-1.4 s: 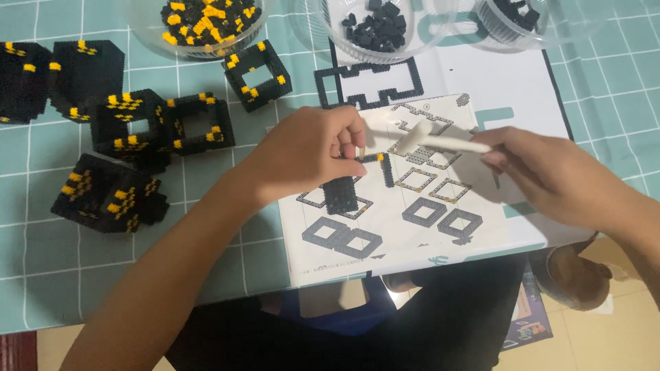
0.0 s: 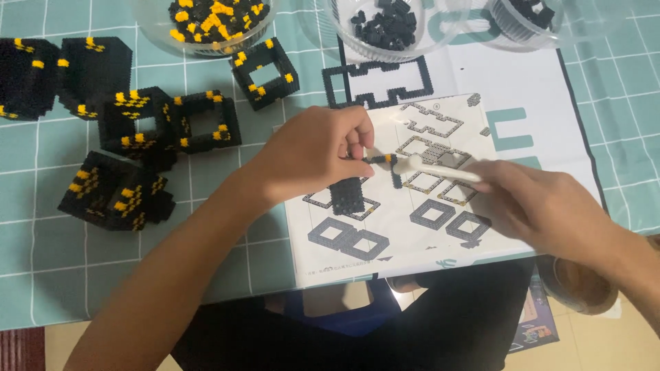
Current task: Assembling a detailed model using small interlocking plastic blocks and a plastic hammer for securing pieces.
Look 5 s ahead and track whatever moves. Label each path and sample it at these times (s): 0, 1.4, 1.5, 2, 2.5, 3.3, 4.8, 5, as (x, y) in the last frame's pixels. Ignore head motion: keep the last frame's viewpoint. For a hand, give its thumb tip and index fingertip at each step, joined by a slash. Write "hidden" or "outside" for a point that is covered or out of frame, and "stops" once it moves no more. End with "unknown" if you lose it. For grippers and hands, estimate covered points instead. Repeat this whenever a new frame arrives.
white plastic hammer: (438, 170) (444, 168) (469, 154) (447, 149) (431, 137) (386, 155) stops
U-shaped black block assembly with yellow corner: (359, 181) (360, 182) (360, 182) (362, 182) (366, 133) (374, 106) (390, 98) (386, 103)
left hand: (368, 174)/(364, 153) (369, 175)/(367, 155) (369, 174)/(366, 155) (367, 171)/(369, 152) (376, 134)/(381, 122) (384, 110)/(376, 67) (382, 108)/(378, 75) (377, 112)/(380, 81)
right hand: (491, 201)/(477, 173) (485, 207)/(477, 175) (500, 191)/(491, 170) (488, 188)/(469, 151) (459, 159)/(445, 135) (426, 116)/(422, 113) (445, 105)/(443, 112) (443, 108)/(437, 111)

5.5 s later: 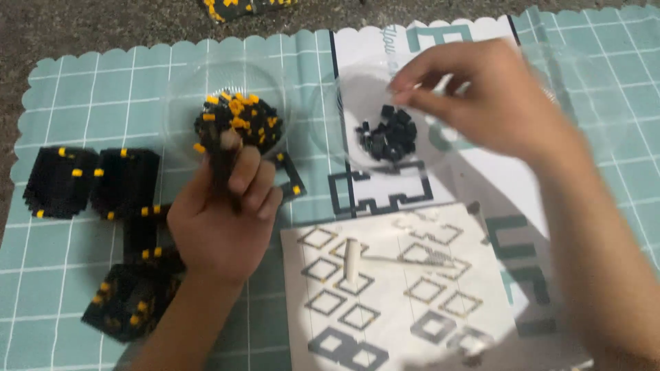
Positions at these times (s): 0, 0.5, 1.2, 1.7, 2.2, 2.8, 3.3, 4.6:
U-shaped black block assembly with yellow corner: (224, 170) (248, 179) (338, 226) (385, 291) (389, 316) (390, 321) stops
small black block: hidden hidden (413, 110) (464, 253) (427, 287) (424, 285) stops
left hand: (212, 160)/(231, 147) (238, 155)/(258, 153) (324, 221)/(321, 183) (400, 298)/(417, 281) (403, 299)/(414, 280) (406, 293)/(405, 281) stops
right hand: (401, 104)/(396, 98) (378, 128)/(366, 116) (418, 120)/(411, 122) (472, 266)/(462, 261) (432, 298)/(427, 275) (432, 294)/(429, 277) (427, 294)/(429, 276) (427, 295)/(430, 280)

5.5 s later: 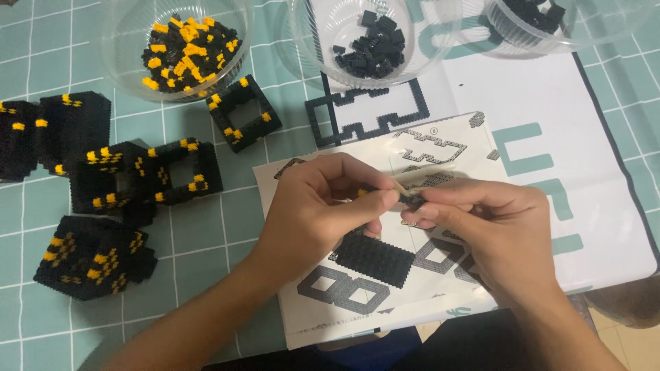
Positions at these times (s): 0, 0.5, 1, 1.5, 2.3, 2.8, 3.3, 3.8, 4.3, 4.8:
white plastic hammer: (423, 174) (423, 174) (423, 174) (475, 135) (475, 196) (449, 203) (453, 199) (481, 178) (452, 179) (519, 143)
U-shaped black block assembly with yellow corner: (377, 237) (385, 215) (364, 232) (351, 226) (343, 214) stops
left hand: (394, 198)/(390, 192) (398, 210)/(400, 170) (382, 216)/(406, 188) (368, 211)/(390, 178) (355, 184)/(370, 168) (355, 187)/(369, 166) (355, 185)/(371, 167) (357, 183)/(369, 165) (352, 183)/(369, 166) (356, 183)/(370, 160)
right hand: (421, 212)/(424, 194) (425, 204)/(430, 183) (455, 194)/(443, 170) (519, 161)/(500, 141) (551, 224)/(524, 212) (538, 242)/(503, 213) (529, 235)/(506, 207) (537, 234)/(514, 213) (535, 219)/(513, 213) (563, 192)/(550, 179)

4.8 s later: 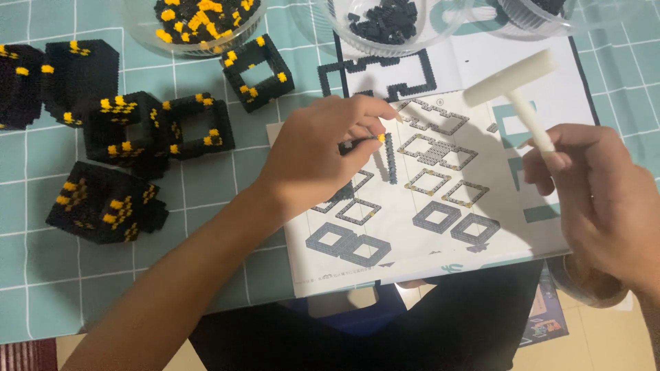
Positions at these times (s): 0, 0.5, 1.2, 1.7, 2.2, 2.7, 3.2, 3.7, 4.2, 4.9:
white plastic hammer: (524, 108) (459, 154) (484, 133) (435, 178) (481, 154) (468, 150) (439, 146) (420, 124) stops
U-shaped black block assembly with yellow corner: (357, 167) (353, 169) (353, 171) (353, 172) (354, 173) (352, 158) (349, 173) (350, 147) (382, 86) (390, 99)
left hand: (372, 141)/(390, 116) (365, 140)/(383, 124) (371, 146)/(381, 123) (373, 147)/(384, 121) (372, 146)/(386, 121) (368, 133)/(384, 102) (371, 123)/(379, 93) (348, 199)/(383, 105) (383, 137)/(402, 26) (390, 145)/(413, 47)
right hand: (558, 154)/(547, 144) (524, 186)/(512, 167) (540, 185)/(525, 159) (484, 229)/(495, 186) (506, 208)/(500, 176) (500, 208)/(502, 172) (492, 164)/(492, 152) (444, 160)/(436, 133) (445, 95)/(431, 91) (445, 96)/(435, 105)

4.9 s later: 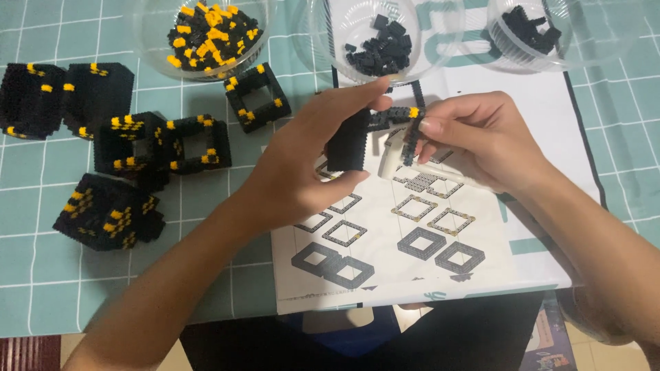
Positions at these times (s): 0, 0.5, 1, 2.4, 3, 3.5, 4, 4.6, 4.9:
white plastic hammer: (404, 150) (404, 150) (404, 150) hidden hidden hidden (459, 152) (395, 193) (415, 164)
U-shaped black block assembly with yellow corner: (366, 132) (367, 132) (362, 124) (386, 174) (382, 172) (363, 157) (328, 229) stops
left hand: (368, 174)/(382, 89) (369, 175)/(381, 89) (375, 172)/(371, 83) (406, 188)/(380, 156) (399, 183)/(384, 155) (382, 175)/(376, 139) (363, 197)/(369, 173) (343, 193)/(339, 189) (344, 192)/(340, 189)
right hand: (425, 128)/(416, 136) (418, 129)/(417, 143) (409, 164)/(408, 153) (414, 184)/(414, 167) (412, 185)/(408, 167) (402, 187)/(399, 163) (492, 175)/(469, 155) (454, 215)/(405, 187) (472, 185)/(416, 162)

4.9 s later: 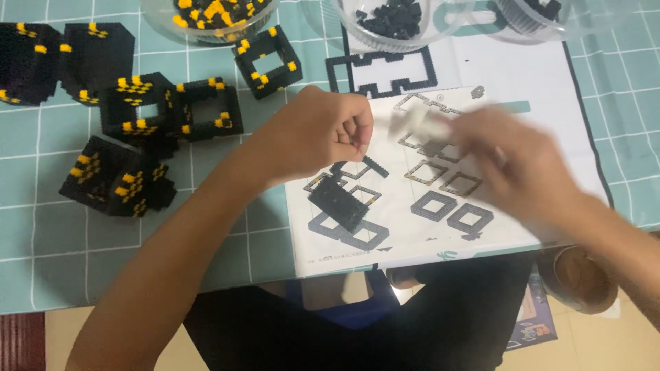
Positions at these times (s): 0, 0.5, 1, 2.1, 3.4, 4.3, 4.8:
white plastic hammer: (431, 126) (406, 93) (408, 117) outside (219, 42) (217, 57) (217, 57)
U-shaped black block assembly with yellow corner: (344, 192) (335, 169) (345, 167) (341, 161) (341, 161) (351, 163) (346, 132)
left hand: (361, 155)/(359, 151) (346, 160)/(360, 144) (350, 151)/(369, 134) outside (210, 70)/(190, 86) (364, 151)/(370, 135) (379, 121)/(376, 85)
right hand: (485, 145)/(434, 123) (424, 105)/(401, 82) (412, 138)/(402, 92) outside (394, 77)/(372, 66) (387, 114)/(378, 106) (390, 123)/(395, 90)

